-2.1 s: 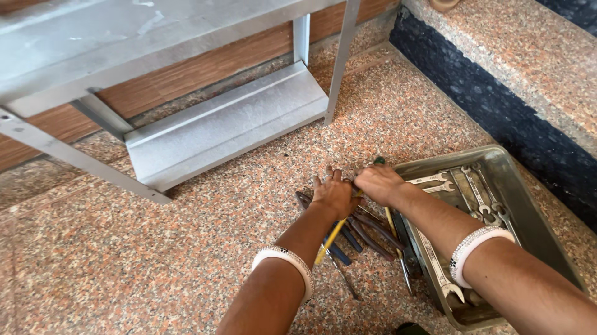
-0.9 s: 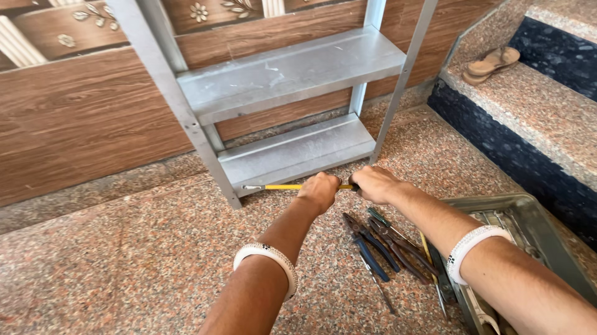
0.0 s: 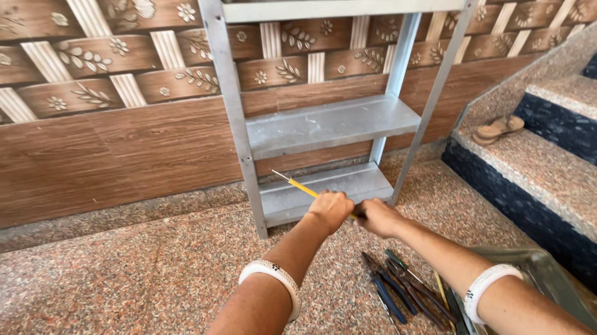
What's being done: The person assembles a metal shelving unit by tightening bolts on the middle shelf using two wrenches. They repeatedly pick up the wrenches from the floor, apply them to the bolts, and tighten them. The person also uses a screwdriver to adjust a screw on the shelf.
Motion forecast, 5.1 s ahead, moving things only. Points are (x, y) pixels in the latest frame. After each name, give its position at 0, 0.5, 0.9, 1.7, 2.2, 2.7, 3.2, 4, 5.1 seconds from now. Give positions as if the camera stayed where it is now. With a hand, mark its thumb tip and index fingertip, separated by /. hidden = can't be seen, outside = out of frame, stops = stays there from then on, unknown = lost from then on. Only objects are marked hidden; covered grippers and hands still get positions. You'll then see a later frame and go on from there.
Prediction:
long yellow screwdriver with green handle: (326, 200) (337, 152) (330, 118) (314, 106) (303, 106) (302, 106) (301, 107) (301, 105) (311, 121)
left hand: (342, 212)/(344, 212) (321, 155)/(325, 155) (307, 128)/(310, 126) (292, 119)/(294, 118) (289, 118)/(290, 117) (288, 116)/(287, 117) (285, 119)/(285, 120) (286, 117)/(285, 117) (338, 160)/(343, 138)
right hand: (358, 221)/(356, 224) (376, 160)/(366, 153) (365, 123)/(357, 118) (342, 109)/(332, 102) (332, 108)/(321, 104) (333, 111)/(321, 102) (332, 110)/(318, 103) (329, 109)/(323, 101) (378, 180)/(364, 158)

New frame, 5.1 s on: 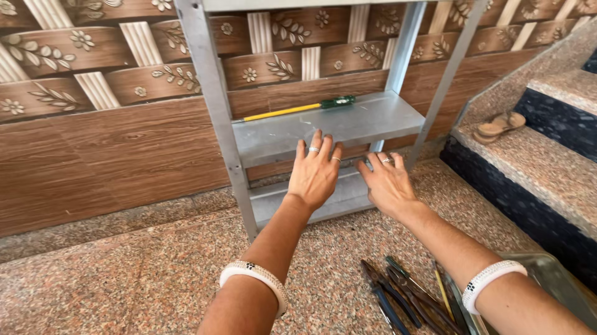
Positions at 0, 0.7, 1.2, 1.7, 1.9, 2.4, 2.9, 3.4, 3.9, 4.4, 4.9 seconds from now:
pale yellow screwdriver shaft without handle: (444, 291) (444, 291) (444, 291) (444, 291) (444, 291) (444, 291) (444, 291) (434, 285) (432, 283) (423, 241) (402, 226)
left hand: (332, 166)/(337, 142) (365, 221)/(365, 206) (388, 248)/(390, 235) (405, 264)/(408, 248) (407, 266)/(410, 252) (403, 268)/(403, 253) (398, 265)/(398, 251) (395, 266)/(401, 256) (396, 260)/(401, 244) (394, 244)/(387, 235) (381, 222)/(380, 209)
right hand: (375, 186)/(360, 163) (403, 234)/(381, 216) (430, 250)/(410, 241) (440, 266)/(427, 263) (438, 270)/(429, 270) (430, 265)/(416, 254) (419, 262)/(411, 248) (412, 280)/(415, 268) (405, 273)/(413, 269) (403, 238)/(405, 230) (389, 209)/(387, 197)

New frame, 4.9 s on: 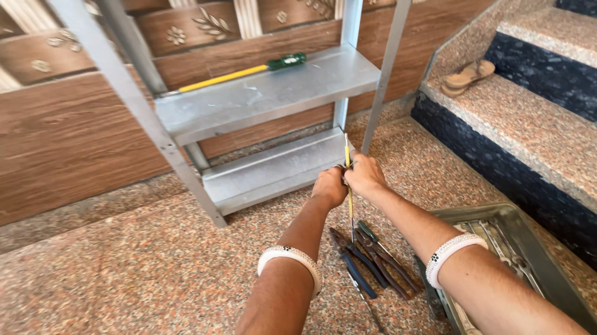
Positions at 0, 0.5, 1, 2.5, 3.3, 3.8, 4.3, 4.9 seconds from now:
pale yellow screwdriver shaft without handle: (350, 186) (328, 168) (300, 144) (236, 79) (233, 83) stops
left hand: (345, 185)/(344, 172) (319, 187)/(322, 174) (287, 161)/(289, 153) (228, 97)/(231, 86) (220, 97)/(223, 89) stops
right hand: (351, 171)/(350, 159) (338, 144)/(336, 141) (336, 132)/(352, 93) (272, 86)/(258, 72) (262, 85)/(248, 76) stops

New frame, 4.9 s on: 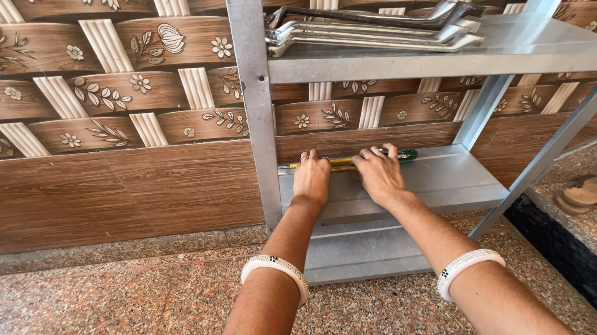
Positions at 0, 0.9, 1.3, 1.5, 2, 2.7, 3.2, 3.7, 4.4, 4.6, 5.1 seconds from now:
left hand: (319, 176)/(323, 169) (318, 175)/(323, 169) (319, 179)/(324, 171) (321, 184)/(325, 175) (350, 219)/(358, 208) (415, 276)/(423, 269) (450, 314)/(452, 309) outside outside outside outside
right hand: (367, 171)/(355, 160) (367, 167)/(356, 160) (374, 175)/(358, 161) (373, 180)/(366, 170) (401, 221)/(402, 219) (462, 300)/(463, 296) outside outside outside outside outside

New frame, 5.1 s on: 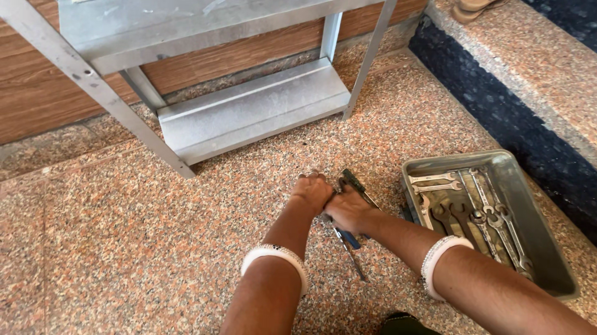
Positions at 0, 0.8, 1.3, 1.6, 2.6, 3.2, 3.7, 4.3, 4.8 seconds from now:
thin dark metal rod bit: (352, 255) (352, 255) (352, 255) (352, 255) (352, 255) (352, 255) (347, 249) (342, 227) (335, 220)
left hand: (321, 204)/(319, 196) (313, 202)/(317, 191) (331, 185)/(339, 174) (345, 183)/(356, 166) (347, 189)/(347, 179) (327, 176)/(350, 157) (322, 209)/(327, 198) (313, 217)/(317, 198) (316, 216)/(321, 206)
right hand: (338, 222)/(336, 221) (340, 207)/(346, 208) (367, 183)/(364, 176) (373, 183)/(374, 173) (370, 183)/(374, 177) (360, 182)/(360, 174) (328, 224)/(341, 211) (326, 228)/(336, 217) (340, 228)/(341, 217)

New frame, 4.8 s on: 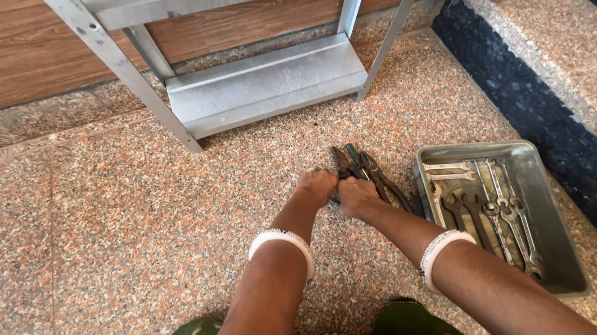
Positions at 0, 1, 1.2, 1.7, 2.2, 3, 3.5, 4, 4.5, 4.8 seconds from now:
thin dark metal rod bit: (341, 201) (284, 140) (274, 118) (224, 44) outside outside outside outside outside outside
left hand: (322, 195)/(328, 186) (264, 133)/(273, 125) (253, 114)/(262, 109) (210, 66)/(218, 62) (148, 2)/outside outside outside outside outside outside
right hand: (346, 209)/(348, 198) (314, 147)/(304, 137) (307, 124)/(297, 115) (283, 60)/(276, 47) outside outside outside outside outside outside

